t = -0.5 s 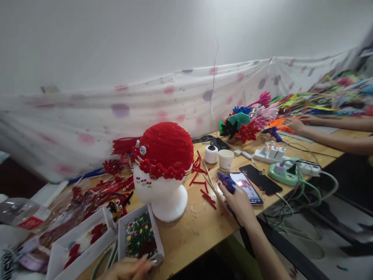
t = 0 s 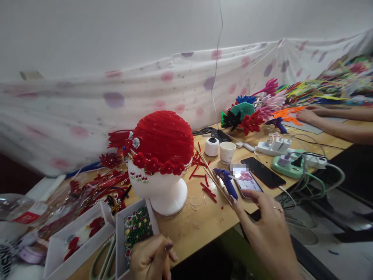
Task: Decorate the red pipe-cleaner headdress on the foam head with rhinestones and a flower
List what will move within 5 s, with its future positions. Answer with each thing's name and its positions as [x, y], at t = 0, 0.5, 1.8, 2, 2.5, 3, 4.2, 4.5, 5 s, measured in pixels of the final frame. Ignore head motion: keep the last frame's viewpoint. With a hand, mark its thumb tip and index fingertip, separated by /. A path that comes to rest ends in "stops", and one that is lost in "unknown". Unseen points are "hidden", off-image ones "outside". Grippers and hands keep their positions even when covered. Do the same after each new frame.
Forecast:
right hand: [232, 197]/[238, 193] [214, 160]/[209, 164] outside outside outside outside outside outside unknown

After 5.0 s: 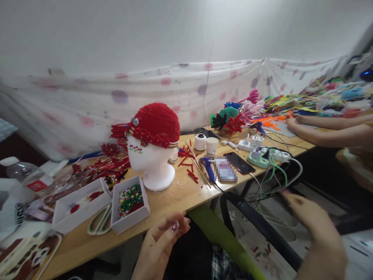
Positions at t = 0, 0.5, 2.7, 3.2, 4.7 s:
left hand: [177, 223]/[181, 216] [177, 208]/[175, 205] [176, 200]/[182, 202] [174, 199]/[179, 203] [177, 203]/[180, 203]

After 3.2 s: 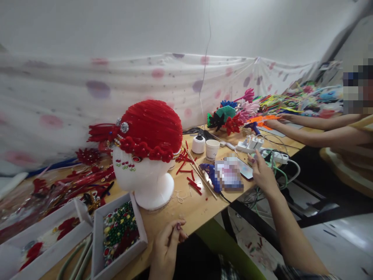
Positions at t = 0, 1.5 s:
right hand: [250, 160]/[249, 150] [260, 172]/[256, 169]

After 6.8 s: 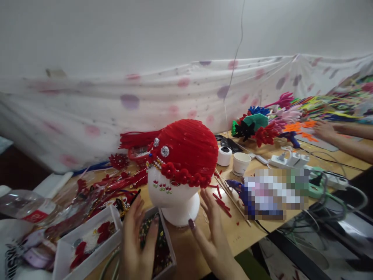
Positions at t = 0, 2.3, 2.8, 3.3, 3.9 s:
foam head with red headdress: [180, 170] [193, 169] [188, 165] stops
left hand: [150, 219]/[138, 202] [138, 208]/[150, 200] unknown
right hand: [195, 219]/[207, 191] [191, 204]/[189, 187] [209, 214]/[205, 196] [208, 233]/[217, 249] [198, 239]/[200, 255]

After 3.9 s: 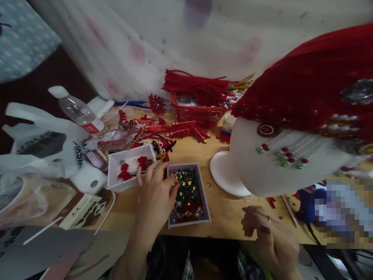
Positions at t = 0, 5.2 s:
left hand: [174, 181]/[178, 184] [181, 192]/[180, 191]
right hand: [266, 228]/[250, 236] [248, 197]/[247, 218]

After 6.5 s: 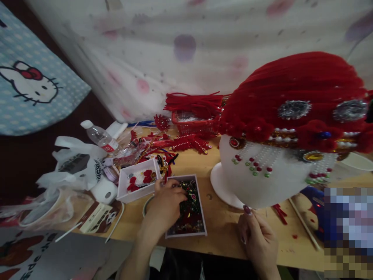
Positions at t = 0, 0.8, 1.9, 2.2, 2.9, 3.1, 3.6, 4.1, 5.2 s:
left hand: [174, 201]/[189, 203] [175, 200]/[186, 205] [181, 201]/[192, 202] [182, 200]/[193, 200] [180, 201]/[192, 201] [180, 201]/[191, 202] [181, 201]/[191, 202] [180, 199]/[193, 196] [180, 189]/[183, 189]

